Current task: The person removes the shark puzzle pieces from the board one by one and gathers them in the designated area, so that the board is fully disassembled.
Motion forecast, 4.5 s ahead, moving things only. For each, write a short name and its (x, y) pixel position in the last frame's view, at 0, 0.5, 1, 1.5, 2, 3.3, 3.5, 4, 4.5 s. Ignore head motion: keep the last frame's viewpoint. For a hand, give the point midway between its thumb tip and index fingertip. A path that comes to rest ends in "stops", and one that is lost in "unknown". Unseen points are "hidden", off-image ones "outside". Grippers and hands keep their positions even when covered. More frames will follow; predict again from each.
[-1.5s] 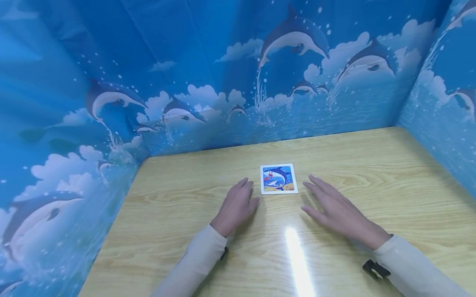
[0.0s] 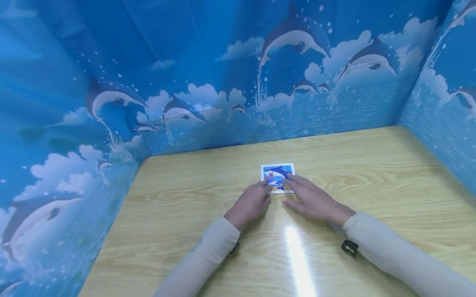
white-framed shark puzzle board: (279, 178) (277, 179) (276, 183) (275, 185) (275, 186) (275, 188) (275, 189) (276, 189) hidden
left hand: (272, 192) (272, 196) (270, 198) (270, 201) (269, 201) (262, 188) (261, 186) (262, 183) (262, 182)
right hand: (283, 190) (279, 188) (277, 188) (272, 190) unknown

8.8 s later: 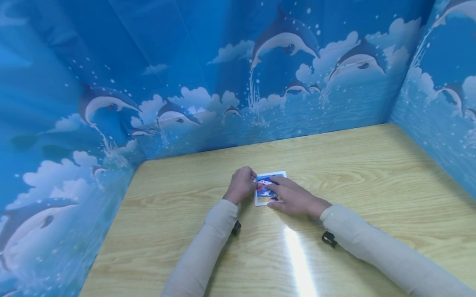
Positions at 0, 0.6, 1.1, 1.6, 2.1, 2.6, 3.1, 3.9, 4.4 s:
blue and white corner puzzle piece: (260, 180) (260, 180) (260, 180) (260, 180) (261, 179) (261, 178) (261, 178) (252, 179) (237, 182)
left hand: (257, 184) (257, 182) (258, 182) (258, 181) (258, 180) (257, 177) (256, 176) (246, 175) (232, 178)

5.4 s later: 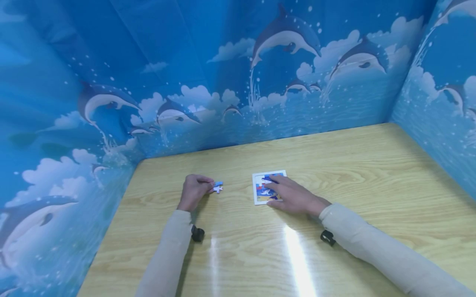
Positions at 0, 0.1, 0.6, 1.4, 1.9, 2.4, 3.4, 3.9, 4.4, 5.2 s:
left hand: (213, 183) (213, 184) (212, 184) (211, 183) (222, 179) (242, 181) (247, 184) (258, 186) (264, 188) (264, 189)

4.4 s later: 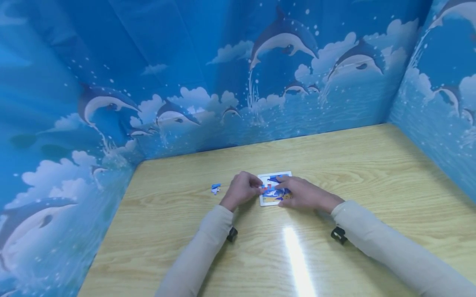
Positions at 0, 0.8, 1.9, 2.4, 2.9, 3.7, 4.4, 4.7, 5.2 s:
red and blue edge puzzle piece: (268, 190) (268, 190) (269, 188) (267, 187) (252, 189) (223, 194) (215, 200) stops
left hand: (263, 188) (263, 190) (263, 188) (260, 183) (245, 184) (217, 190) (207, 195) (207, 197) (210, 197)

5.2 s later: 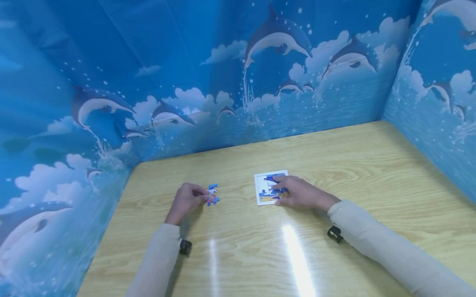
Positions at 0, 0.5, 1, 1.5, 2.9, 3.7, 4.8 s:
left hand: (207, 197) (208, 197) (210, 198) (211, 196) (258, 193) stops

